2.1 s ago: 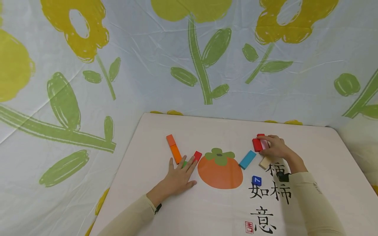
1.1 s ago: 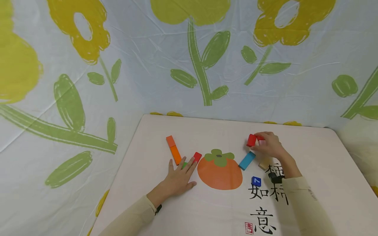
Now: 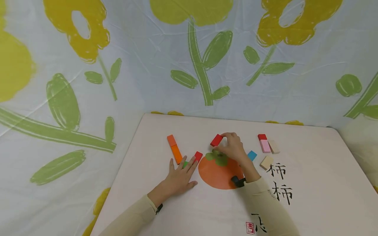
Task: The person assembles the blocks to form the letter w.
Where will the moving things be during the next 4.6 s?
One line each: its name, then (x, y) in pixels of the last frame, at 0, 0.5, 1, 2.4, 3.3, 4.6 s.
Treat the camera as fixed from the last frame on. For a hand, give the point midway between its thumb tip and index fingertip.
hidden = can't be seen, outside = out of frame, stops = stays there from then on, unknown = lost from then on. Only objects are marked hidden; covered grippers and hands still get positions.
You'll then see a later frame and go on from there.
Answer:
red rectangular block: (216, 140) (208, 147) (206, 150) stops
right hand: (219, 143) (210, 149) (208, 152) (207, 150) (207, 150) (247, 147)

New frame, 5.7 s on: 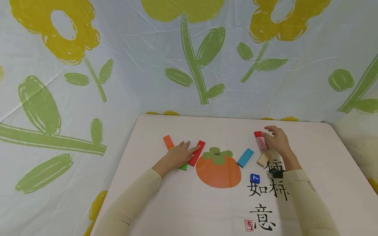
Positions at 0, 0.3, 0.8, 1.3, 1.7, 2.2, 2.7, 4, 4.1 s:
small red cube: (258, 134) (258, 134) (258, 134) (256, 133) (247, 130) (226, 132) (213, 136) (207, 139) (207, 139)
right hand: (266, 130) (266, 133) (263, 136) (260, 135) (250, 131) (229, 133) (215, 137) (209, 140) (209, 140)

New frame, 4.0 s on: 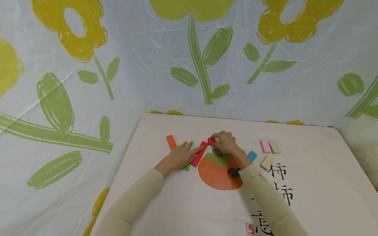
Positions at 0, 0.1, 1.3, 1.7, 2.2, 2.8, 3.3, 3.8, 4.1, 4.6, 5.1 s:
plain wooden block: (267, 163) (267, 163) (267, 163) (267, 163) (267, 163) (267, 163) (267, 163) (268, 163) (268, 163) (268, 162) (261, 156)
right hand: (213, 141) (213, 141) (213, 142) (221, 140) (249, 147) (273, 161) (274, 165) (273, 165) (273, 165) (273, 165) (265, 157)

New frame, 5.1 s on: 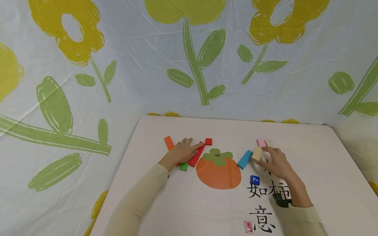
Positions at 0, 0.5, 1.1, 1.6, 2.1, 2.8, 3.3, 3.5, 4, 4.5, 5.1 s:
plain wooden block: (257, 154) (234, 145) (220, 148) stops
right hand: (260, 155) (238, 146) (223, 148) stops

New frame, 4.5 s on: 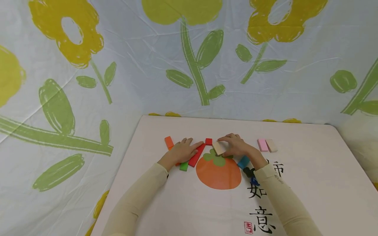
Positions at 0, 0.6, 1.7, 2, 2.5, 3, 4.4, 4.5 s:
plain wooden block: (271, 146) (271, 146) (271, 146) (272, 145) (273, 145) (271, 146) (227, 159) (227, 160)
left hand: (201, 148) (214, 153) unknown
right hand: (221, 148) (247, 144) (274, 145) (274, 145) (275, 146) (274, 147) (229, 160) (228, 160)

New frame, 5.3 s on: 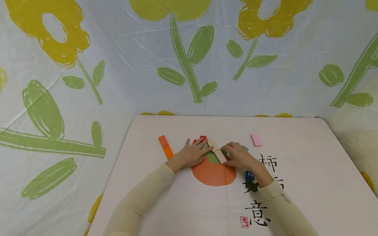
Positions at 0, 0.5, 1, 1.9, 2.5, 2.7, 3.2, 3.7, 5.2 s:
right hand: (224, 157) (223, 158) (223, 158) (223, 158) (223, 158) (223, 158) (226, 157) (243, 163) (253, 178)

